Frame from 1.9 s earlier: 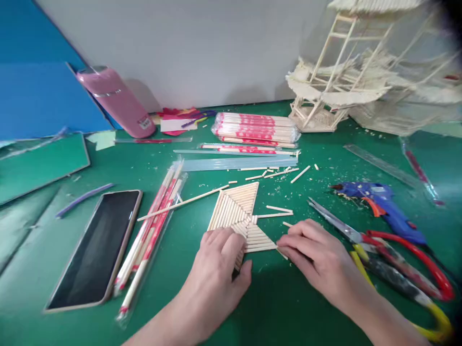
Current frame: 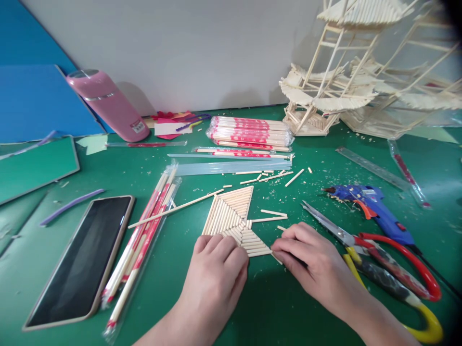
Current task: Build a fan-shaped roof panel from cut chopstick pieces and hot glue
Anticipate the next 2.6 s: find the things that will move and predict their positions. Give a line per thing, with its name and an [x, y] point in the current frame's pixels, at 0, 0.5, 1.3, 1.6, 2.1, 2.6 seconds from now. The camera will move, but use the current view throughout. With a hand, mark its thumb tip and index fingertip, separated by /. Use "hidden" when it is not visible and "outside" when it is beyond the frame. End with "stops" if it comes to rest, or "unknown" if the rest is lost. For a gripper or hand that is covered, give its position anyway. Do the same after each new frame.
scissors with red and yellow handles: [365, 251] [365, 251] [364, 252] [353, 248] [346, 253] [316, 271]
short wooden chopstick piece: [258, 254] [269, 263] [296, 264] [213, 242] [266, 203] [290, 230]
left hand: [243, 256]/[247, 266] [263, 267]/[267, 264] [274, 283]/[281, 293] [218, 248]/[222, 246] [260, 226]/[266, 234] [285, 245]/[288, 250]
right hand: [281, 253]/[274, 257] [285, 261]/[280, 266] [377, 283]/[365, 253] [384, 284]/[380, 246] [361, 294]/[353, 246] [320, 259]/[318, 265]

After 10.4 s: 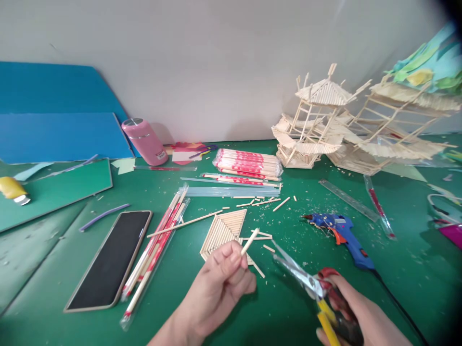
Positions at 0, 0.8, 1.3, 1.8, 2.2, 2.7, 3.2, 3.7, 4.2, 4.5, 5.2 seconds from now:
scissors with red and yellow handles: [320, 293] [323, 262] stops
short wooden chopstick piece: [249, 242] [269, 280] [262, 292] [252, 285] [254, 292] [252, 318] [241, 270] [239, 269] [242, 269] [242, 267] [244, 265]
left hand: [245, 257]/[248, 271] [265, 282]/[264, 299] [256, 296]/[257, 320] [252, 284]/[254, 300] [257, 290]/[264, 296] [259, 318]/[258, 312] [221, 263]/[228, 260] [225, 266]/[233, 261] [232, 270]/[237, 272] [232, 268]/[236, 276] [232, 269]/[235, 277]
right hand: [322, 321]/[313, 281] [280, 280]/[264, 271] [276, 297]/[268, 308] [284, 266]/[271, 252] [282, 271]/[273, 255] [258, 322]/[252, 329] [258, 275]/[253, 274] [256, 274]/[250, 273] [255, 272]/[250, 271] [254, 269]/[249, 269] [261, 269]/[257, 268]

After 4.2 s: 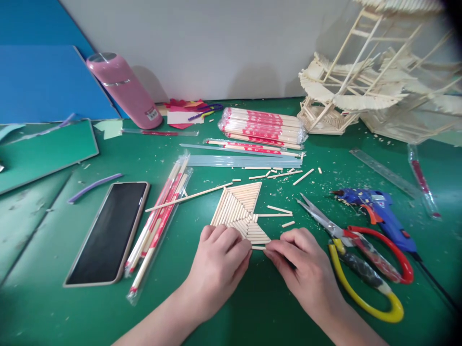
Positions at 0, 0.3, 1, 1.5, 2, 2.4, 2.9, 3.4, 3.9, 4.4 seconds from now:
left hand: [246, 249]/[252, 251] [246, 248]/[250, 255] [246, 249]/[250, 256] [244, 249]/[245, 250] [242, 244]/[239, 251] [242, 245]/[239, 251] [240, 248]/[240, 251] [233, 247]/[242, 251] [227, 239]/[238, 247] [232, 243]/[240, 243]
right hand: [273, 251]/[266, 251] [271, 249]/[265, 248] [280, 249]/[275, 248] [280, 249]/[273, 247] [279, 249]/[274, 249] [279, 248]/[274, 249] [279, 249]/[273, 249] [291, 252]/[273, 248] stops

